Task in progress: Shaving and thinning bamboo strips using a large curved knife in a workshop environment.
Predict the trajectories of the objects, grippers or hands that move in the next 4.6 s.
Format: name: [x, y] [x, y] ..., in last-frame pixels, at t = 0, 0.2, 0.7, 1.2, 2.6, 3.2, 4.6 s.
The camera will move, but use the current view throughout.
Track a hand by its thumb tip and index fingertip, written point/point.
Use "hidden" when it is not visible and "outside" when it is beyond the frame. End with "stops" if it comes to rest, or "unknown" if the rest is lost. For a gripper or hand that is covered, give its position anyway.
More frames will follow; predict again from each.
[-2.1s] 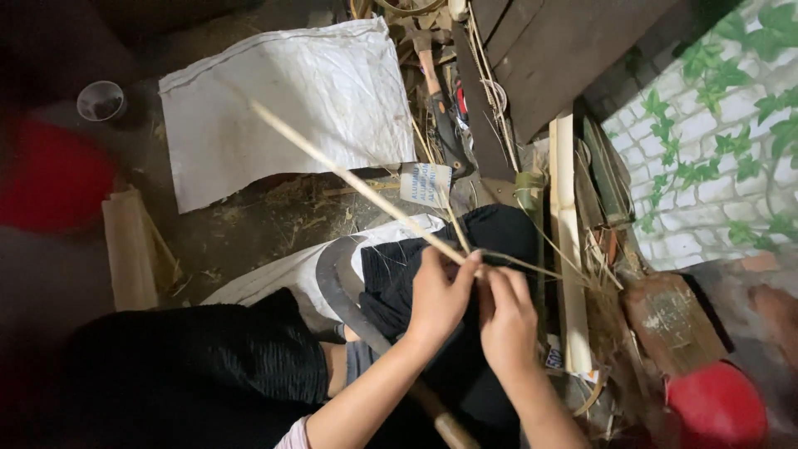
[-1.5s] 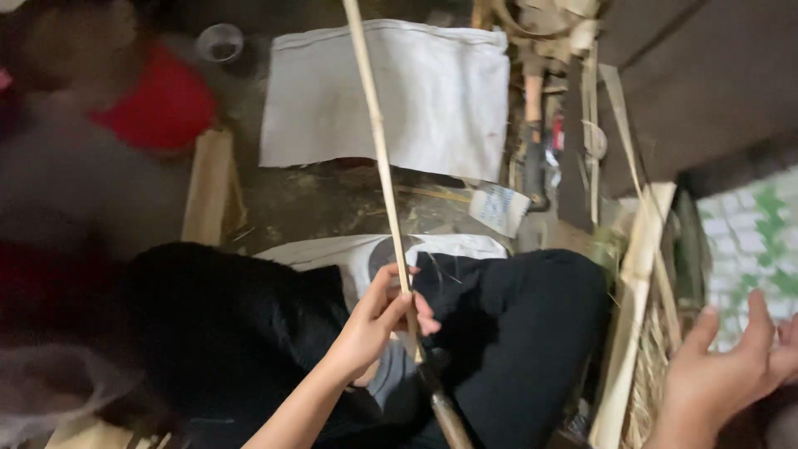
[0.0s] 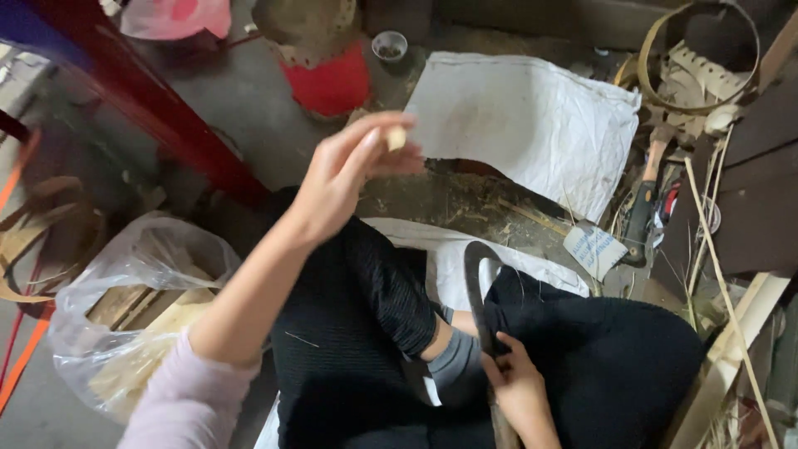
large curved knife with wooden handle: [490, 349] [517, 342] [630, 291] [650, 133] [590, 97] [588, 100] [585, 110]
long bamboo strip: [397, 137] [395, 43] [423, 70] outside [487, 7] outside [493, 18]
left hand: [380, 136]/[414, 124] outside outside outside outside outside [491, 76]/[489, 15]
right hand: [484, 355]/[500, 336] [515, 349]/[499, 342] [613, 305]/[610, 254] [635, 172]/[763, 14] [580, 134]/outside [582, 138]/outside [580, 148]/outside

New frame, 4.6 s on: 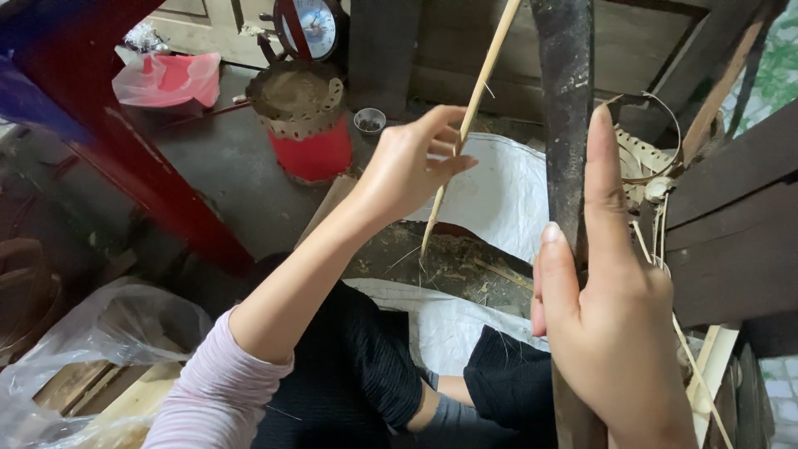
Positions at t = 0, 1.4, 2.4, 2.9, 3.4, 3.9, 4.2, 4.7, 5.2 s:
large curved knife with wooden handle: [567, 224] [567, 225] [580, 228] [580, 200] [597, 168] [538, 175] [630, 167] [499, 203] [459, 252]
long bamboo strip: [470, 118] [470, 121] [465, 123] [467, 128] [462, 136] [449, 156] [474, 154] [444, 112] [434, 101]
thin bamboo sliver: hidden hidden hidden hidden hidden hidden hidden [493, 18] [461, 62]
left hand: [471, 164]/[466, 116] [464, 162]/[458, 163] [449, 153]/[450, 157] [447, 206]/[433, 153] [433, 186]/[429, 196] [443, 237]/[422, 201] [433, 211]/[429, 216] [407, 249]/[387, 208] [372, 239]/[349, 208]
right hand: [558, 239]/[605, 121] [557, 240]/[605, 118] [564, 228]/[615, 121] [564, 238]/[617, 128] [583, 232]/[634, 129] [529, 235]/[565, 147] [599, 250]/[679, 160] [491, 256]/[515, 177] [458, 274]/[460, 206]

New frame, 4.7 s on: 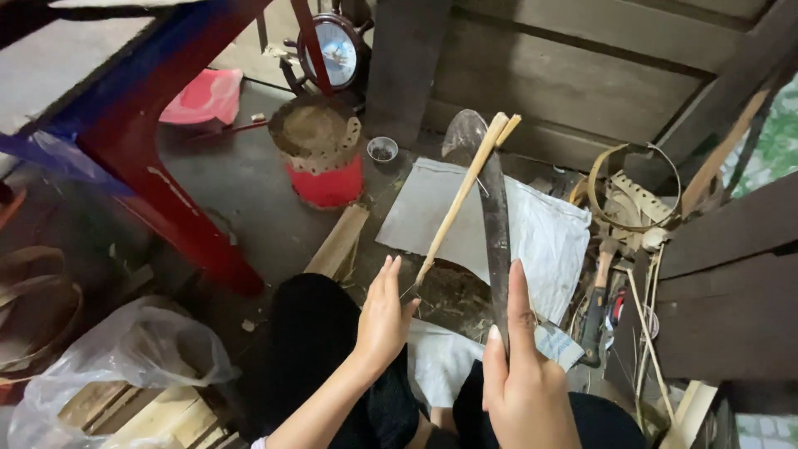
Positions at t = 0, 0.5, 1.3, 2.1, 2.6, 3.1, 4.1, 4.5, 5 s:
large curved knife with wooden handle: [501, 293] [464, 315] [448, 333] [457, 333] [441, 344] [430, 346] [421, 343] [414, 347] [440, 345]
long bamboo strip: [458, 203] [449, 181] [439, 197] [452, 198] [518, 208] [411, 188] [400, 207] [410, 220] [372, 214]
thin bamboo sliver: [507, 130] [472, 172] [473, 206] [463, 209] [527, 220] [434, 181] [477, 204] [467, 208] [500, 212]
left hand: [414, 299]/[397, 260] [383, 296]/[364, 267] [454, 195]/[440, 199] [328, 271]/[299, 242] [381, 295]/[360, 257] [414, 205]/[413, 212] [431, 249]/[415, 218] [424, 235]/[422, 245] [399, 223]/[403, 236]
right hand: [490, 340]/[517, 271] [459, 341]/[466, 277] [444, 365]/[454, 307] [448, 352]/[458, 289] [434, 343]/[435, 296] [423, 347]/[423, 298] [430, 368]/[426, 315] [429, 368]/[428, 315] [451, 359]/[453, 314]

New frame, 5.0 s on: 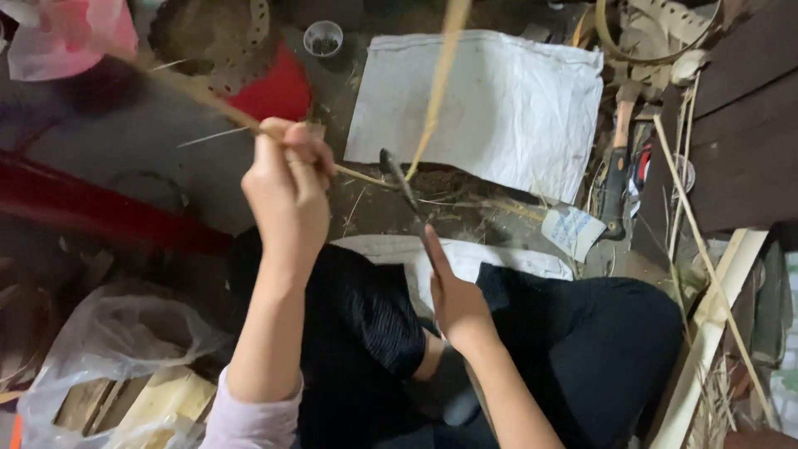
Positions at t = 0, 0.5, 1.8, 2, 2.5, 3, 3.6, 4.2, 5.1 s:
large curved knife with wooden handle: [436, 262] [533, 267] [438, 302] [459, 327] stops
long bamboo strip: [256, 125] [366, 35] [157, 307] [191, 334] [434, 433] [405, 370] [365, 283] [354, 281] [372, 250]
thin bamboo sliver: [708, 266] [708, 266] [708, 266] [708, 266] [708, 266] [708, 266] [732, 312] [742, 287] [717, 250]
thin bamboo sliver: [444, 69] hidden [241, 241] [241, 241] [408, 152] outside hidden hidden hidden
left hand: [301, 128]/[319, 148] [192, 38]/[221, 78] [174, 302]/[214, 283] [203, 335]/[247, 308] [251, 318]/[274, 319] unknown
right hand: [439, 283]/[433, 229] [537, 292]/[547, 239] [400, 272]/[397, 230] [303, 242]/[257, 220] [362, 137]/[351, 131] [788, 341]/[774, 312] [751, 366]/[746, 374] [752, 343]/[753, 350] [733, 262]/[769, 254]

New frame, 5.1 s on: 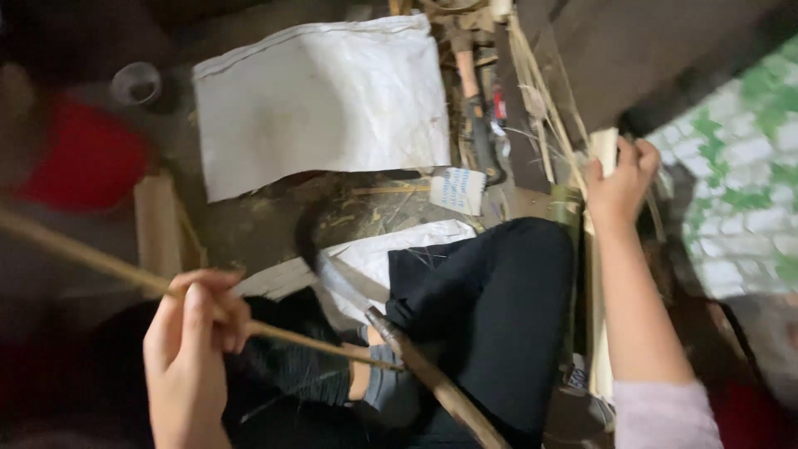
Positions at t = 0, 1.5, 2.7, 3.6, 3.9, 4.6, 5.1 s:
long bamboo strip: [187, 296] [213, 233] [201, 241] [279, 236] [248, 247] [188, 228] [217, 228]
thin bamboo sliver: [571, 156] [522, 158] stops
left hand: [194, 283]/[232, 284] [237, 252]/[240, 234] [236, 262]/[230, 241] [314, 307]/[303, 274] [297, 292]/[288, 266] [242, 251]/[242, 221] [229, 236]/[218, 227]
right hand: [592, 161]/[614, 143] [349, 299]/[338, 306] [408, 300]/[404, 314] [309, 281]/[323, 296] [423, 261]/[424, 280] unknown

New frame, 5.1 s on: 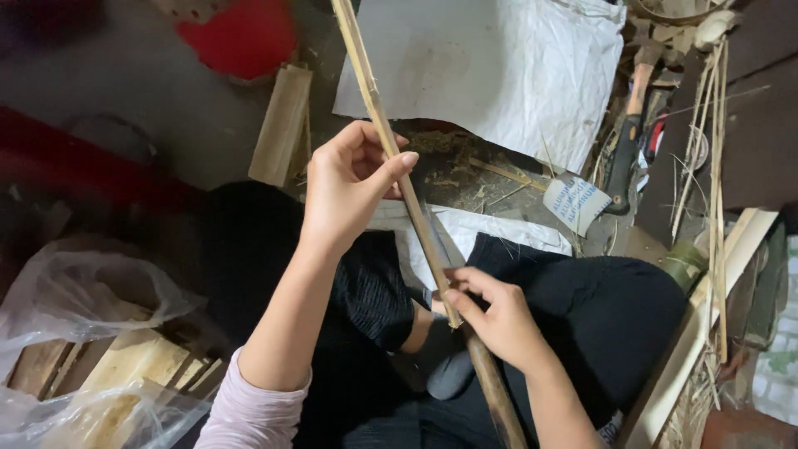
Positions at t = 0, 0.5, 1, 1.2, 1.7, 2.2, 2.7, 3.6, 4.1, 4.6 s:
large curved knife with wooden handle: [459, 306] [459, 306] [459, 306] [459, 306] [459, 306] [459, 306] [459, 306] [455, 294] [457, 289] [505, 292]
long bamboo strip: [389, 143] [386, 140] [383, 145] [386, 146] [378, 119] [411, 125] [372, 124] [323, 110] [330, 117] outside
left hand: [416, 157]/[403, 143] [414, 171]/[410, 141] [402, 150]/[399, 133] [403, 156]/[397, 146] [409, 160]/[391, 159] [388, 157]/[386, 127] [358, 142]/[368, 116] [326, 105]/[281, 49] [316, 124]/[325, 85] outside
right hand: [437, 293]/[437, 276] [433, 294]/[422, 289] [447, 292]/[430, 284] [439, 296]/[422, 304] [429, 296]/[408, 304] [438, 292]/[434, 290] [428, 298]/[424, 297] [443, 297]/[465, 271] [445, 297]/[466, 288] [505, 308]/[497, 303]

